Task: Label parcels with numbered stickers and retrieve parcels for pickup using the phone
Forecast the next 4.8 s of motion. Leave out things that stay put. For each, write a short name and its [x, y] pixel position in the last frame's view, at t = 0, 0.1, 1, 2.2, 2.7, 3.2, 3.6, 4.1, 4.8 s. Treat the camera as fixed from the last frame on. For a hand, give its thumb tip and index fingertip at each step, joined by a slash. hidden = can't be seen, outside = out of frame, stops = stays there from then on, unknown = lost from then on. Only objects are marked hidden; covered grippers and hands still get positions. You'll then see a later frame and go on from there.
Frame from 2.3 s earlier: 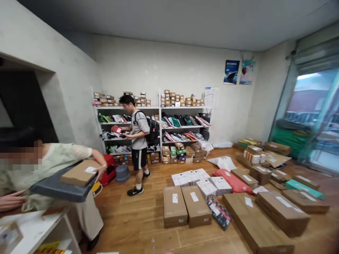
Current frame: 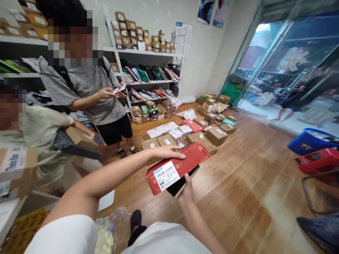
flat red parcel with white label: [179, 167] [190, 168] [190, 179] [177, 186] [171, 184] [161, 186] [154, 187] [156, 185] [155, 191]
smartphone: [183, 182] [193, 186] [221, 213] [206, 216] [207, 208] [208, 211] [212, 215] [209, 211] [203, 210]
right hand: [185, 172]/[182, 165] [197, 176]/[190, 168] [229, 199]/[215, 191] [213, 212]/[206, 201] [208, 214]/[208, 196] [217, 206]/[208, 200] [222, 210]/[213, 200] [216, 207]/[210, 200] [204, 189]/[201, 197]

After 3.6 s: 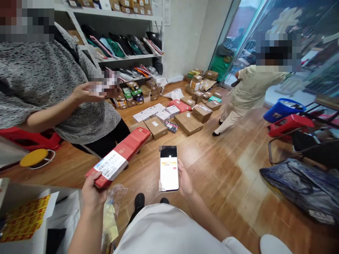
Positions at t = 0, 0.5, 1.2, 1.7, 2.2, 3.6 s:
flat red parcel with white label: [119, 157] [123, 156] [124, 160] [125, 161] hidden [144, 146]
smartphone: [169, 169] [169, 167] [171, 169] [165, 166] [164, 168] [143, 177]
left hand: [103, 170]/[103, 164] [107, 168]/[107, 162] [110, 171]/[111, 165] [112, 172]/[112, 167] unknown
right hand: [177, 164]/[172, 159] [174, 163]/[171, 159] [172, 154]/[170, 160] [171, 160]/[166, 159] [170, 160]/[165, 160] [143, 164]/[141, 160]

